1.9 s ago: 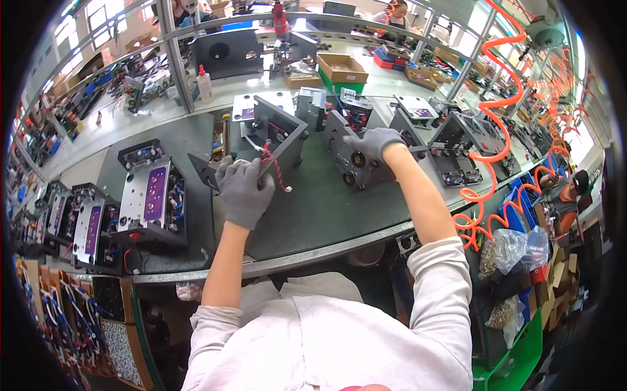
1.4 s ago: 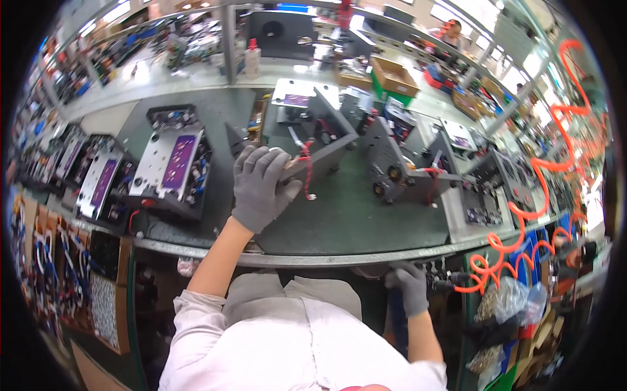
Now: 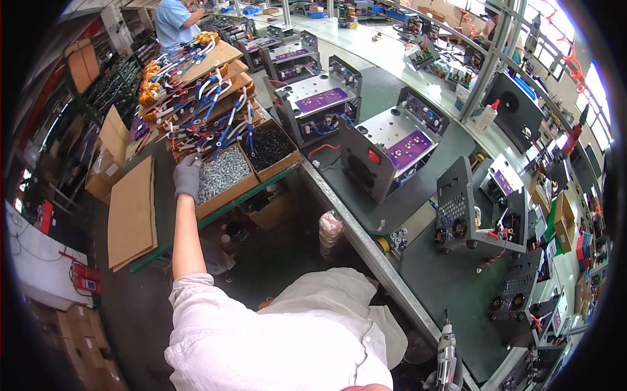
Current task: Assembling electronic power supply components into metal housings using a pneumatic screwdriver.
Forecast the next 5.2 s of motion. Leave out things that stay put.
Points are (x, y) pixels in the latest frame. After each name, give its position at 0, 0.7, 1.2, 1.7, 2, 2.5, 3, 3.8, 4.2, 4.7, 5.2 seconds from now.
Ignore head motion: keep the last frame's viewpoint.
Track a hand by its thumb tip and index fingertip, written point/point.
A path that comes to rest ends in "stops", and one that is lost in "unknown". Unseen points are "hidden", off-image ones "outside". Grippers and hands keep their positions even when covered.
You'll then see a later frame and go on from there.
dark gray U-shaped metal housing: (480, 220) (480, 220) (480, 220) (480, 220) (480, 220) (480, 220) (480, 220) (486, 231) stops
silver pneumatic screwdriver: (446, 354) (433, 345) (429, 329) (441, 336) (438, 333) (429, 331) (429, 327) (437, 311) (438, 306) (441, 305) (442, 301)
left hand: (198, 160)/(199, 154) (441, 276)/(453, 272) (257, 166)/(259, 154) (232, 152)/(239, 159) (400, 237)/(394, 250) (452, 256)/(451, 273) (455, 255)/(454, 268) (499, 225)/(471, 216) (495, 212)/(466, 205) (499, 212)/(471, 215) (500, 213)/(473, 208)
right hand: (456, 372)/(442, 356) (432, 372)/(436, 341) (430, 341)/(418, 334) (439, 352)/(431, 333) (434, 350)/(427, 329) (423, 350)/(418, 326) (420, 346)/(418, 321) (426, 322)/(435, 305) (427, 318)/(436, 298) (432, 316)/(438, 297) (435, 310)/(436, 296)

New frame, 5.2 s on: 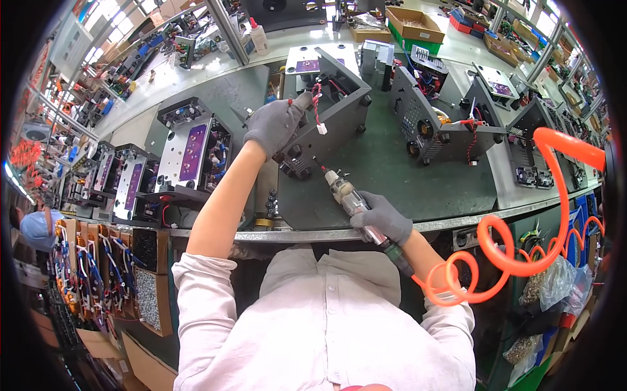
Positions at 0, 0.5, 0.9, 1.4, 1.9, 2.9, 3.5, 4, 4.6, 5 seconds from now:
silver pneumatic screwdriver: (355, 207) (377, 218) (373, 235) (366, 238) (357, 211) (354, 207) (378, 228) (399, 239) (422, 241) (454, 233)
left hand: (309, 97)/(292, 119) (273, 163)/(277, 156) (318, 169)/(332, 177) (318, 169)/(325, 183) (291, 111)/(289, 110) (289, 117)/(289, 120) (301, 176)/(315, 186) (358, 166)/(370, 178) (395, 164)/(404, 169) (455, 127)/(448, 97)
right hand: (353, 222)/(349, 207) (373, 222)/(365, 216) (379, 251)/(366, 238) (366, 262)/(359, 229) (357, 230)/(350, 208) (355, 223)/(345, 206) (378, 229)/(367, 225) (404, 256)/(390, 242) (423, 263)/(412, 241) (454, 246)/(443, 226)

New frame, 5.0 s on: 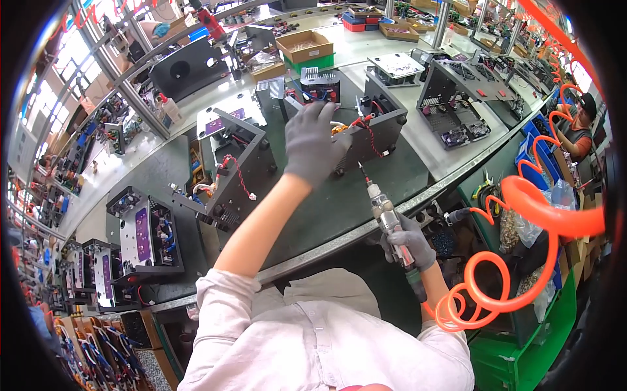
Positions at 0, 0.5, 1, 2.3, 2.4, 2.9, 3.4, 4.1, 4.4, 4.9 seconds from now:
silver pneumatic screwdriver: (389, 225) (382, 222) (366, 219) (329, 264) (333, 262) (356, 250) (380, 221) (372, 214) stops
left hand: (348, 130)/(331, 107) (359, 123)/(333, 135) (355, 123)/(332, 135) (275, 203)/(281, 201) (281, 198)/(290, 197) (310, 186)/(318, 185) (338, 124)/(334, 122) (330, 127)/(324, 131) (329, 127)/(323, 132) (325, 129)/(321, 132)
right hand: (392, 237)/(378, 223) (384, 232)/(372, 222) (365, 227)/(358, 220) (345, 281)/(330, 259) (347, 280)/(332, 258) (364, 267)/(350, 247) (385, 236)/(372, 220) (376, 227)/(364, 214) stops

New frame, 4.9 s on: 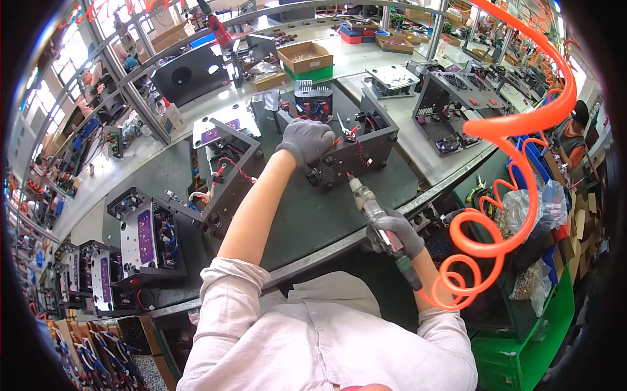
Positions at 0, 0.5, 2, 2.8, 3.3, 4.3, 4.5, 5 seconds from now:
dark gray U-shaped metal housing: (221, 186) (221, 186) (221, 186) (232, 180) (230, 191) (258, 216) (263, 209) (262, 207)
dark gray U-shaped metal housing: (348, 143) (344, 142) (353, 174) (361, 158) (333, 155) stops
silver pneumatic screwdriver: (375, 215) (415, 271) (413, 246) hidden hidden hidden hidden hidden
left hand: (327, 137)/(323, 140) (351, 196)/(354, 180) (338, 211)/(330, 202) (232, 179)/(225, 171) (238, 201)/(238, 210) (229, 212)/(230, 205) (242, 215)/(245, 223) (240, 218)/(245, 225)
right hand: (378, 223)/(365, 218) (418, 266)/(408, 271) (405, 162)/(389, 159) (368, 160)/(369, 159) (304, 173)/(305, 167) (267, 234)/(261, 213) (260, 122)/(255, 112) (272, 110)/(285, 92)

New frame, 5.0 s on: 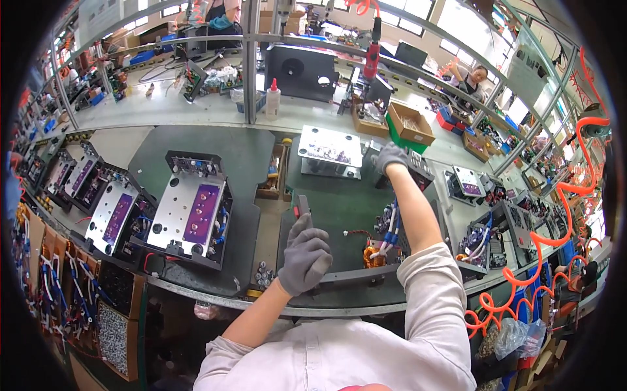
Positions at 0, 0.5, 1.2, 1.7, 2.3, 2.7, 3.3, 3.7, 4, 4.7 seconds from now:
dark gray U-shaped metal housing: (353, 256) (358, 260) (357, 273) (360, 281) (342, 252) (339, 240) (339, 239) (393, 279) stops
dark gray U-shaped metal housing: (465, 249) (465, 249) (465, 249) (465, 249) (465, 249) (465, 249) (465, 249) (465, 249) (465, 249) (442, 256)
black power module with heat sinks: (377, 161) (384, 161) (330, 176) (355, 262) (348, 235) (344, 227) (345, 228) (333, 226) (324, 224) (302, 221)
black power module with heat sinks: (416, 171) (416, 171) (416, 171) (416, 171) (416, 171) (409, 174) (420, 160) (414, 211) (373, 224) (462, 195)
left hand: (329, 256)/(325, 263) (332, 252)/(330, 256) (321, 171)/(317, 158) (347, 271)/(346, 249) (336, 261)/(333, 238) (330, 257)/(328, 227) (335, 255)/(331, 230) (334, 223)/(383, 222) (311, 219)/(356, 204) (452, 205)/(450, 186)
right hand: (372, 159)/(389, 149) (392, 156)/(400, 153) (377, 260)/(389, 240) (362, 295)/(379, 283) (378, 245)/(394, 221) (405, 179)/(410, 165) (464, 99)/(454, 114) (544, 81)/(533, 122) (442, 169)/(430, 177) (463, 250)/(487, 245)

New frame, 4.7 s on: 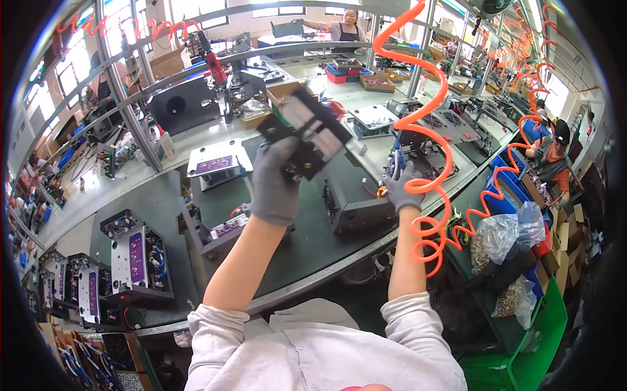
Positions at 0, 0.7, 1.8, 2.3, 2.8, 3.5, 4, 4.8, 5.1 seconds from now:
dark gray U-shaped metal housing: (225, 235) (225, 235) (210, 220) stops
dark gray U-shaped metal housing: (364, 195) (352, 216) (297, 182) stops
silver pneumatic screwdriver: hidden hidden hidden hidden hidden (286, 277) (281, 280) (264, 289) (273, 287)
black power module with heat sinks: (304, 132) (338, 213) hidden hidden hidden hidden hidden hidden hidden
assembled power supply with silver plate and purple board: (134, 259) (134, 259) (134, 259) (130, 260) (104, 274) (85, 282) stops
assembled power supply with silver plate and purple board: (93, 291) (93, 291) (93, 291) (93, 291) (75, 301) (63, 303) stops
dark green conveyor pallet: (142, 252) (142, 252) (142, 252) (129, 270) (112, 270) (94, 275) stops
left hand: (292, 147)/(291, 132) (342, 222)/(340, 205) (223, 220)/(197, 213) (166, 261)/(157, 255) (137, 271)/(131, 265) (135, 354)/(128, 349) (115, 349)/(114, 346) (192, 267)/(197, 260) (203, 250)/(216, 254)
right hand: (387, 179)/(412, 162) (375, 204)/(395, 192) (338, 218)/(335, 211) (396, 265)/(402, 253) (405, 261)/(389, 266) (305, 285)/(286, 266) (296, 284)/(277, 269) (279, 303)/(252, 276) (288, 303)/(260, 273)

